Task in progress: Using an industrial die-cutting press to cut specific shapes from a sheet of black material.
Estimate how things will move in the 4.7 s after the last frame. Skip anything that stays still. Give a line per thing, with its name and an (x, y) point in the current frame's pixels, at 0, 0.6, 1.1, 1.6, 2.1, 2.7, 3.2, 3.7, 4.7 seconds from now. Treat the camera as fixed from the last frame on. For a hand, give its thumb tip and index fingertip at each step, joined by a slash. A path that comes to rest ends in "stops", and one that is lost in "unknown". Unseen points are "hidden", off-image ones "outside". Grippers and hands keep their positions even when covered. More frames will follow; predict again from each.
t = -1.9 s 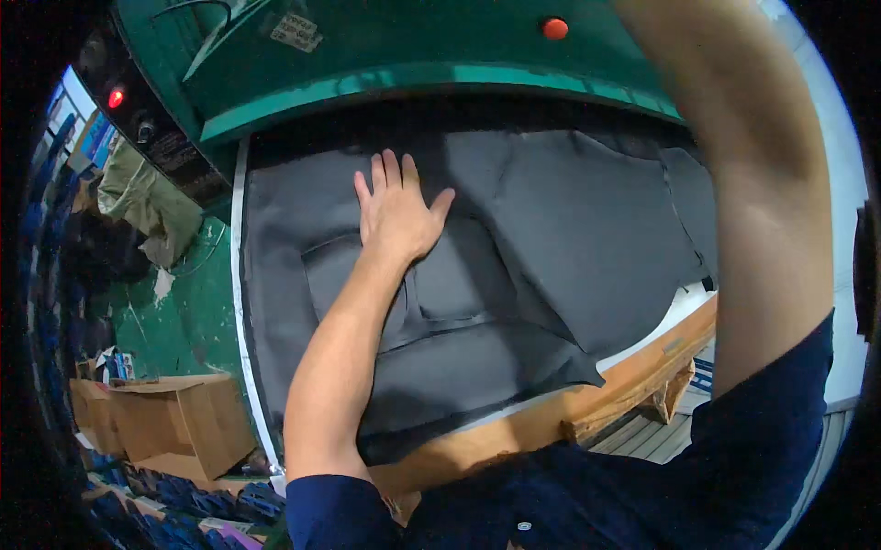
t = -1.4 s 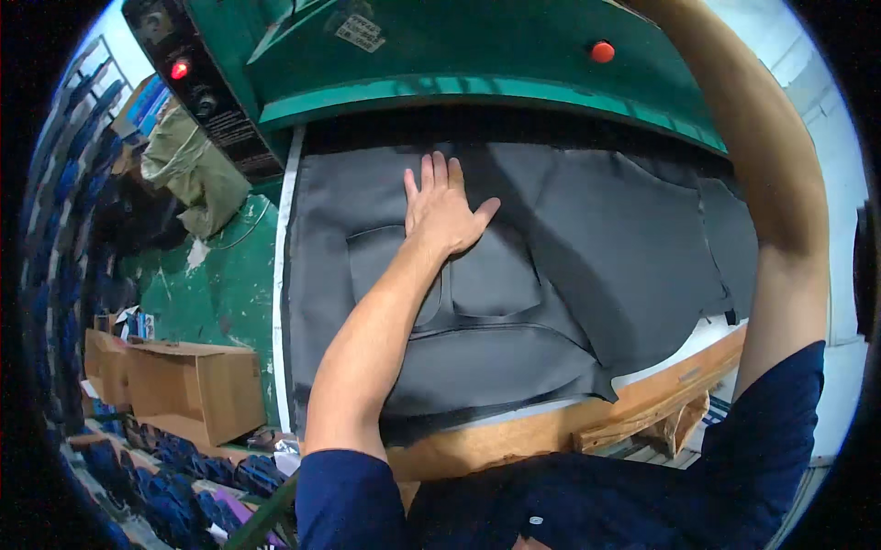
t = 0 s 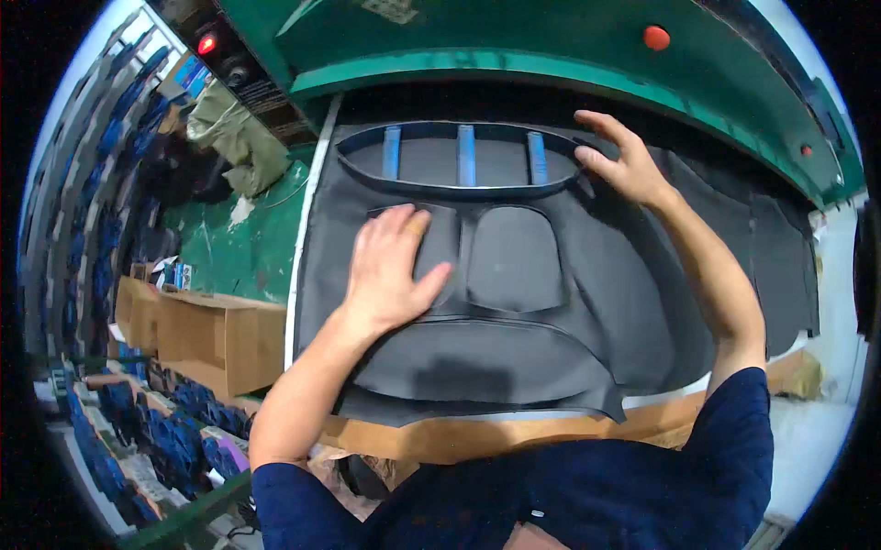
oval blue cutting die: (461, 158) (464, 157) (462, 160) (465, 157) (477, 168) (587, 207) (570, 164) hidden hidden
wooden sliding tray with white cutting board: (626, 423) (626, 423) (626, 423) (626, 423) (626, 423) (687, 414) (683, 390) (672, 345) (687, 328)
black sheet with cut outlines: (475, 302) (475, 302) (475, 302) (475, 302) (475, 302) (534, 338) (530, 287) (499, 243) (527, 221)
stack of large black cut panels: (654, 275) (654, 275) (654, 275) (654, 275) (654, 275) (670, 271) (667, 244) (662, 230) (687, 234)
left hand: (440, 267)/(422, 214) (374, 171)/(335, 144) (379, 170)/(340, 149) (390, 159)/(349, 140) (440, 257)/(402, 220) (601, 428)/(605, 421) (603, 394)/(608, 384) (612, 345)/(604, 351) (634, 108)/(631, 105)
right hand: (581, 155)/(578, 115) (576, 156)/(568, 147) (580, 158)/(570, 147) (583, 147)/(574, 136) (724, 309)/(719, 289) (739, 391)/(737, 387) (742, 373)/(740, 366) (741, 337)/(741, 334) (791, 180)/(791, 183)

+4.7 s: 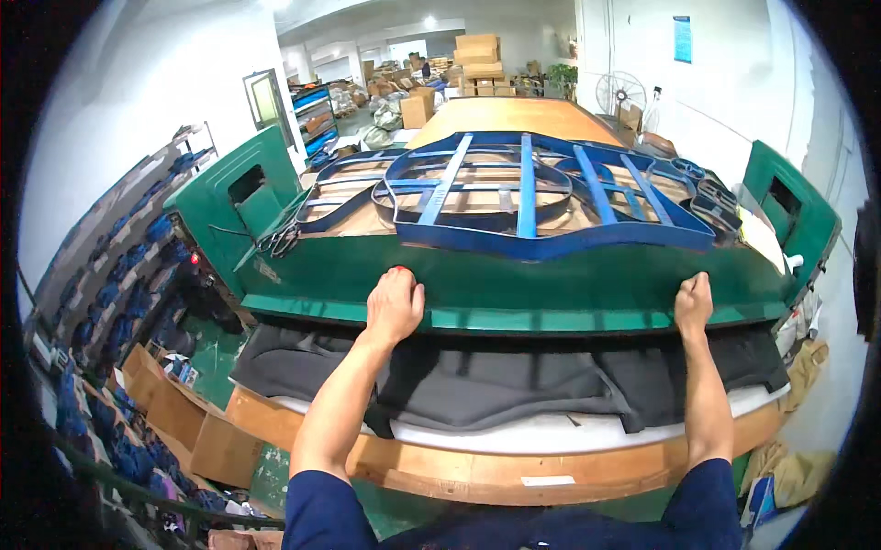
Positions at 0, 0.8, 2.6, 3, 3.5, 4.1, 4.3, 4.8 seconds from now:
wooden sliding tray with white cutting board: (502, 467) (501, 460) outside outside outside (208, 515) stops
black sheet with cut outlines: (314, 360) (301, 358) (273, 428) stops
long black scrap strip: hidden hidden (628, 366) (570, 321) (574, 325) outside hidden hidden
stack of large black cut panels: (496, 382) (488, 375) (423, 456) stops
left hand: (419, 287)/(410, 286) (438, 464)/(433, 466) outside outside outside outside outside unknown
right hand: (691, 279)/(693, 283) (593, 460)/(593, 456) (601, 411)/(599, 400) (564, 322)/(568, 312) (579, 314)/(582, 309) unknown

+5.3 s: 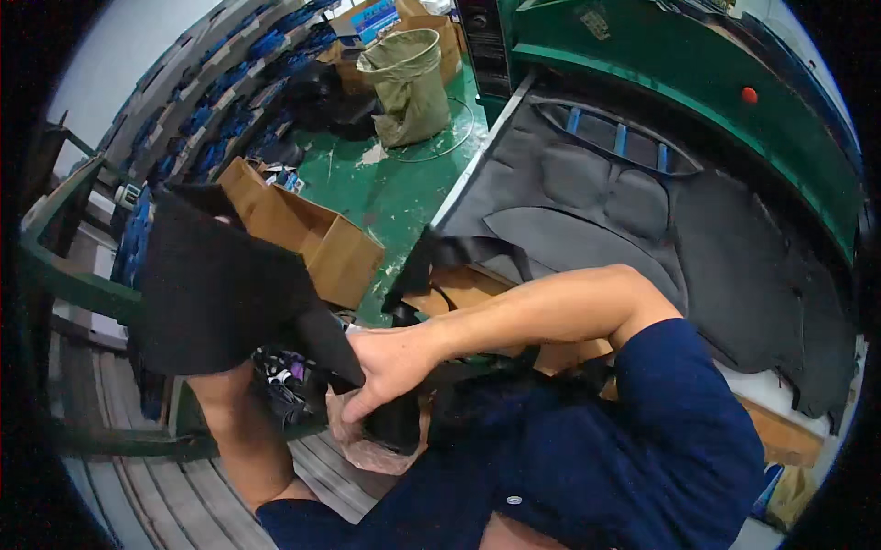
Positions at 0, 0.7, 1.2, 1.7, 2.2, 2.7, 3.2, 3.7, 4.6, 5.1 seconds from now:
long black scrap strip: (241, 296) (438, 157) (470, 155) (429, 213) (434, 190) (395, 52) (407, 72) (407, 72) hidden hidden
left hand: (239, 297)/(210, 251) (396, 182)/(387, 146) (446, 199)/(459, 184) (390, 175)/(402, 175) (379, 150)/(386, 136) (366, 96)/(379, 104) (421, 267)/(419, 275) (385, 179)/(387, 178) (642, 155)/(632, 144) (652, 162)/(642, 154)
right hand: (349, 424)/(298, 364) (438, 93)/(437, 86) (405, 62)/(406, 55) (423, 171)/(413, 163) (396, 148)/(404, 122) (408, 201)/(418, 190) (389, 211)/(394, 197) (552, 367)/(561, 346) (688, 429)/(697, 418) (727, 360)/(733, 349)

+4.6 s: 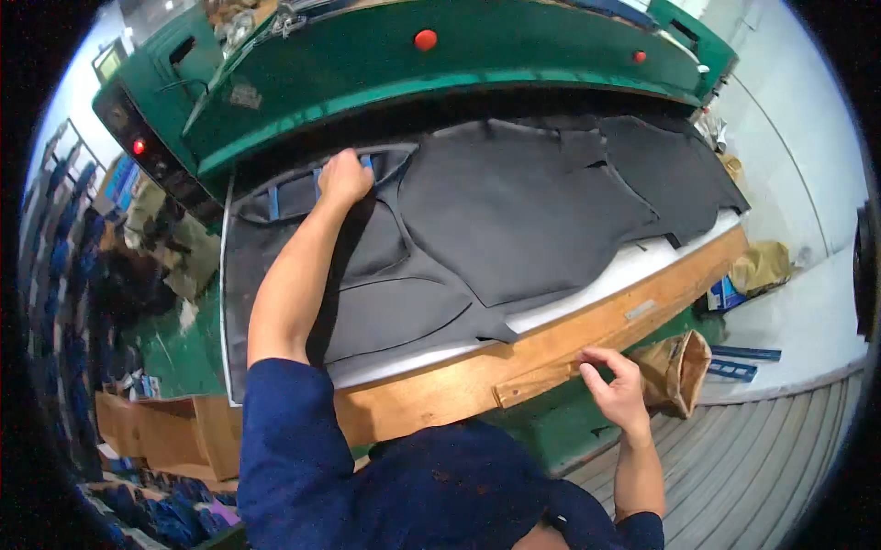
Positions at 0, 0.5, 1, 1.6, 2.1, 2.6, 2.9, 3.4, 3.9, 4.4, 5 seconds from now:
oval blue cutting die: (321, 187) (326, 183) (329, 164) (301, 162) (255, 36) outside outside outside hidden hidden hidden
left hand: (365, 168)/(352, 164) (377, 167)/(366, 166) (352, 143)/(338, 156) (331, 125)/(315, 140) (324, 89)/(320, 56) outside outside outside outside (544, 344)/(510, 313) (563, 287)/(545, 286)
right hand: (583, 368)/(585, 353) (570, 285)/(568, 271) (634, 291)/(630, 281) (596, 273)/(592, 266) (581, 266)/(577, 261) (578, 269)/(578, 263) (584, 276)/(585, 269) (581, 271)/(584, 264) (585, 262)/(584, 257) (582, 258)/(573, 254) (623, 243)/(612, 241)

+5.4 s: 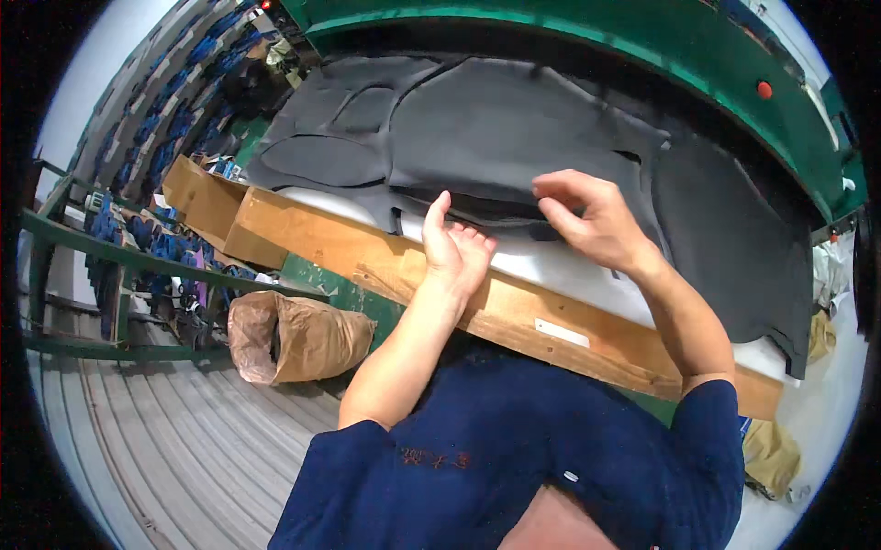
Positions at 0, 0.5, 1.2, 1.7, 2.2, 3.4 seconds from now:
stack of large black cut panels: (509, 137) (512, 135) (516, 145) (537, 149) (496, 210) (496, 282)
left hand: (445, 189)/(476, 193) (458, 181)/(479, 181) (414, 133)/(444, 147) (441, 120)/(435, 131) (427, 211)/(450, 202) (497, 173)/(502, 138)
right hand: (544, 206)/(539, 186) (508, 208)/(499, 161) (523, 207)/(516, 177) (510, 213)/(504, 173) (568, 310)/(558, 268) (396, 369)/(426, 349)

